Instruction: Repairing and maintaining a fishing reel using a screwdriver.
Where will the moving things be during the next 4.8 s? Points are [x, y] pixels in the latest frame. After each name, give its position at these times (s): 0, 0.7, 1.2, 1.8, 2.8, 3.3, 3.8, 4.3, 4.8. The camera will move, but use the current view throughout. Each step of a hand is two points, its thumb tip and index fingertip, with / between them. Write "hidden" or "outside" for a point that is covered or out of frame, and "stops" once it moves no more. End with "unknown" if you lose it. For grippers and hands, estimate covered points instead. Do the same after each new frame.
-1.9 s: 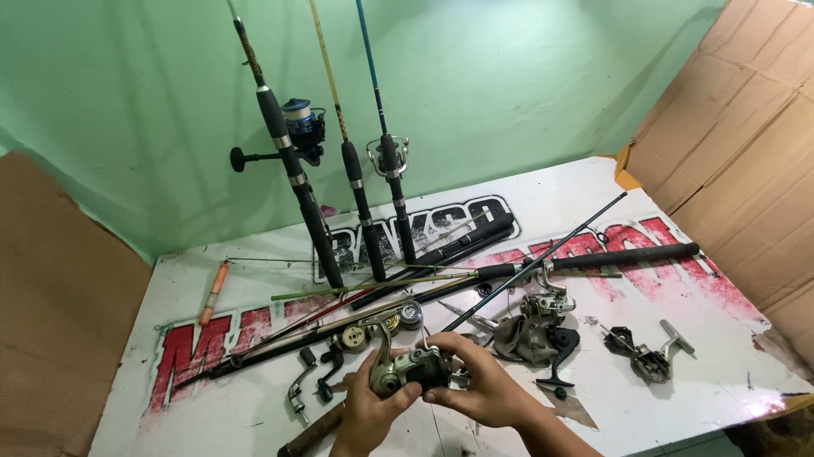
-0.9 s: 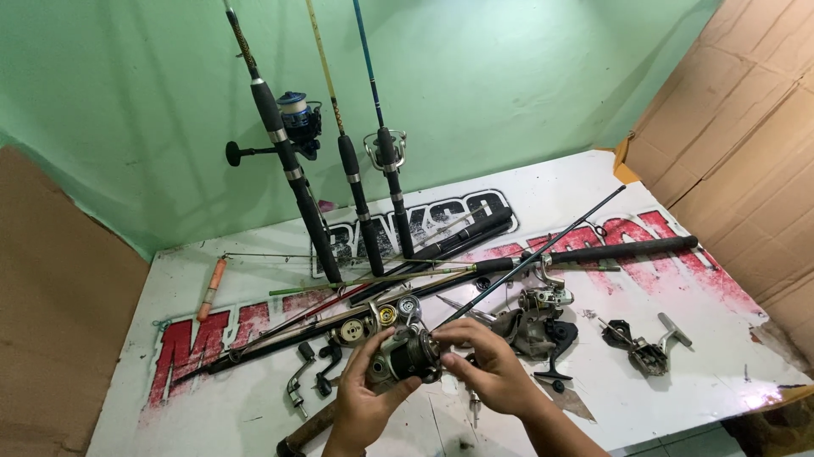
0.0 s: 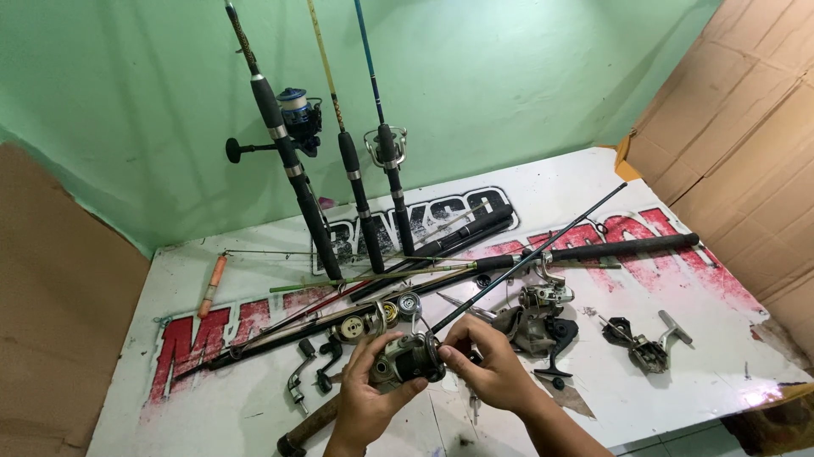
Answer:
left hand: [427, 379]/[403, 335] [433, 388]/[413, 341] [433, 390]/[413, 344] [434, 389]/[412, 344] [417, 377]/[407, 339] [421, 374]/[405, 346] [417, 374]/[401, 343] [417, 379]/[396, 346] [414, 385]/[394, 350]
right hand: [443, 353]/[450, 351] [448, 361]/[462, 363] [448, 357]/[462, 362] [448, 354]/[458, 363] [430, 382]/[427, 343] [434, 380]/[427, 340] [437, 373]/[433, 322] [435, 376]/[427, 334] [439, 362]/[433, 346]

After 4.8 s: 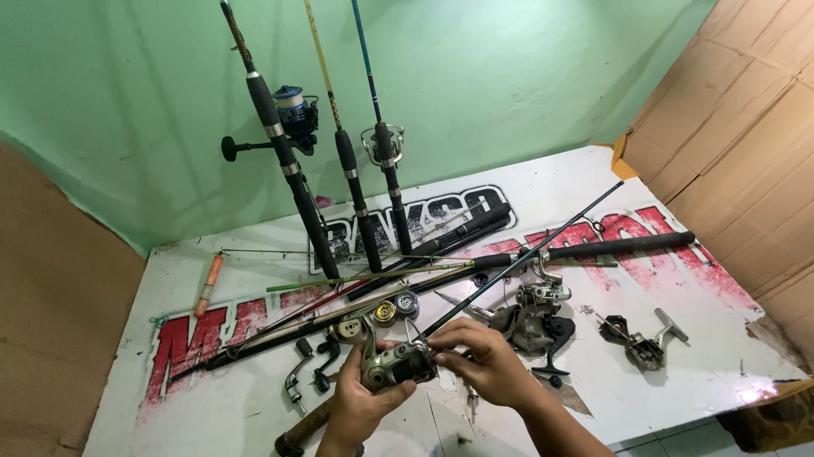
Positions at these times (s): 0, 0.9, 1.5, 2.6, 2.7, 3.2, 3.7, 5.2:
silver and black spinning reel: [398, 364] [403, 372] [404, 374] [409, 354] stops
left hand: [411, 383]/[391, 348] [419, 391]/[401, 355] [419, 393]/[399, 355] [398, 364]/[399, 340] [394, 358]/[399, 342] [397, 363]/[395, 342] [388, 353]/[398, 347] [415, 376]/[400, 343]
right hand: [437, 361]/[431, 344] [442, 370]/[448, 366] [443, 367]/[450, 369] [437, 369]/[428, 326] stops

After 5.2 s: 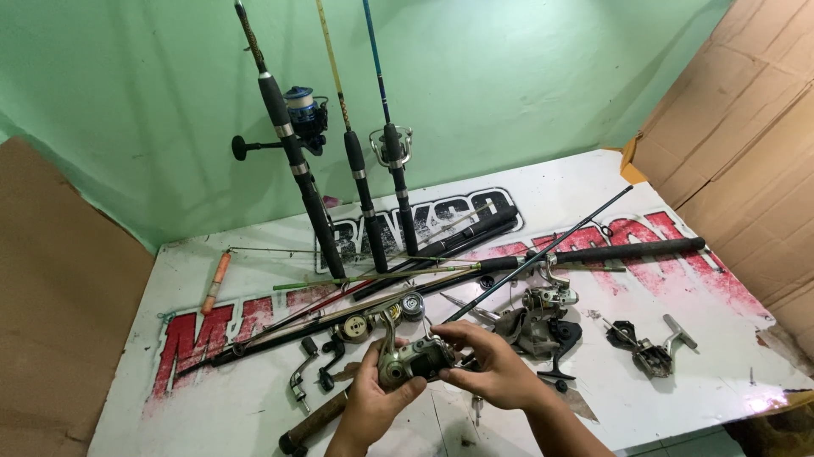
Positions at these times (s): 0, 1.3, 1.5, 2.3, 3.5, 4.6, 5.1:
silver and black spinning reel: [415, 361] [406, 329] [399, 332] [406, 347] [404, 367] [407, 368] [414, 369]
left hand: [421, 377]/[405, 345] [401, 352]/[388, 324] [400, 353]/[384, 323] [400, 369]/[394, 337] [416, 380]/[396, 355] [419, 383]/[398, 355] [407, 373]/[403, 354]
right hand: [443, 379]/[432, 331] [436, 348]/[435, 314] [430, 343]/[429, 306] [430, 365]/[430, 324] [441, 359]/[438, 354] [438, 374]/[433, 335] [432, 388]/[432, 341]

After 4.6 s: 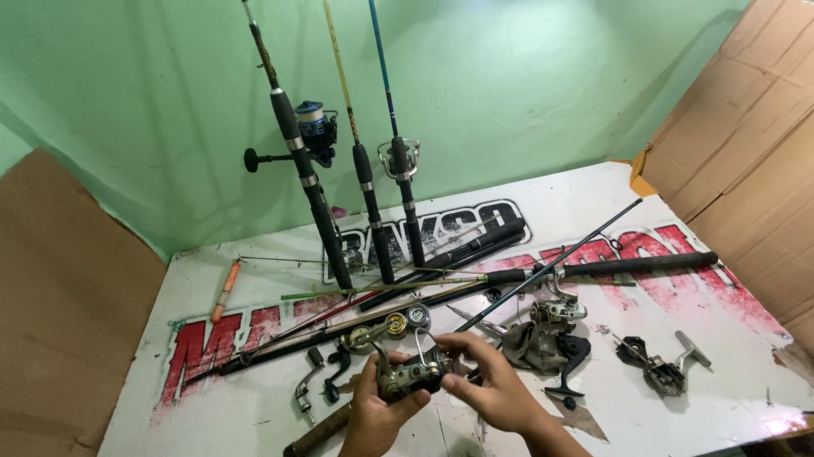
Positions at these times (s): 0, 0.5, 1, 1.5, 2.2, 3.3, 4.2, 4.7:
left hand: [425, 391]/[404, 362] [413, 381]/[409, 361] [401, 362]/[410, 355] [402, 360]/[408, 359] [396, 358]/[396, 360] [412, 373]/[408, 353] stops
right hand: [444, 382]/[440, 343] [438, 396]/[439, 349] [444, 397]/[440, 348] [441, 401]/[436, 353] [435, 396]/[435, 348] [446, 376]/[438, 341] stops

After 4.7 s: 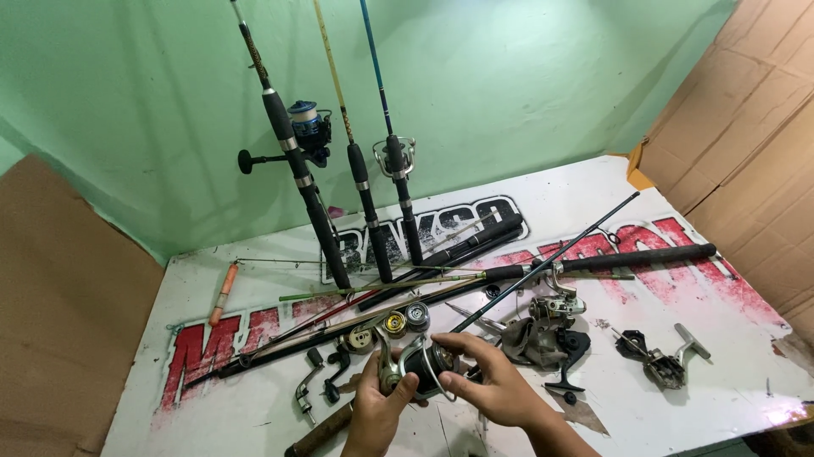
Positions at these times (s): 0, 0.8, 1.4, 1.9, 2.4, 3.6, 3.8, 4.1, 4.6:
silver and black spinning reel: [417, 367] [393, 342] [359, 363] [366, 362] [371, 352] [366, 338] [360, 334] [356, 334] [354, 334]
slim metal screwdriver: [481, 320] [481, 320] [481, 320] [481, 320] [477, 320] [477, 347] [460, 349] [455, 353] [436, 354]
left hand: [411, 371]/[405, 354] [392, 364]/[382, 341] [364, 384]/[351, 361] [365, 381]/[358, 358] [377, 371]/[366, 347] [349, 345]/[365, 324] [342, 344]/[360, 324] [337, 343]/[359, 325] [342, 344]/[352, 322]
right hand: [442, 378]/[435, 340] [451, 361]/[446, 335] [479, 373]/[482, 355] [466, 373]/[464, 349] [486, 341]/[492, 323] [506, 370]/[490, 352] [486, 373]/[467, 350] [484, 375]/[472, 362] [457, 370]/[450, 357]

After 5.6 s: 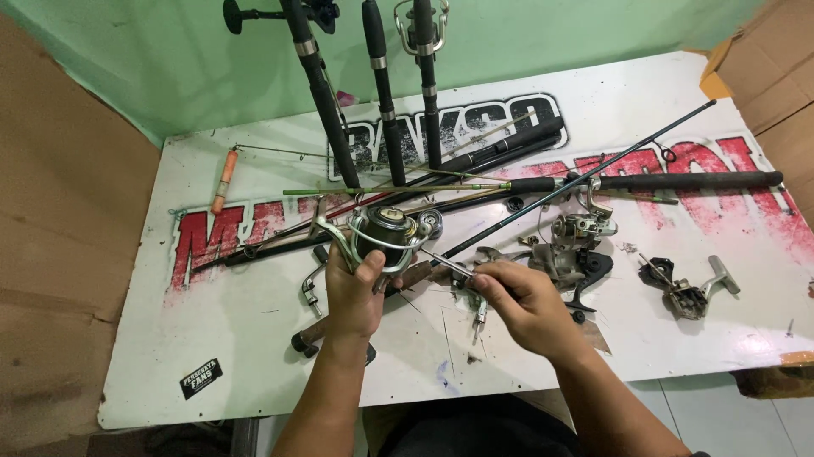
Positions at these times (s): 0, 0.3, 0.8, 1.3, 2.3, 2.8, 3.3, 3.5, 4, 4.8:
slim metal screwdriver: [463, 272] [465, 273] [466, 279] [468, 280] [465, 279] [465, 283] stops
left hand: [380, 251]/[372, 229] [378, 250]/[383, 228] [376, 252]/[383, 233] [383, 263]/[370, 242] stops
right hand: [479, 283]/[472, 281] [475, 286]/[478, 279] [474, 291]/[476, 273] [472, 287]/[476, 285] [462, 287]/[469, 272] [467, 290]/[469, 283] [481, 292]/[461, 287] [478, 286]/[459, 287] [467, 294]/[468, 288] [474, 283]/[454, 296]

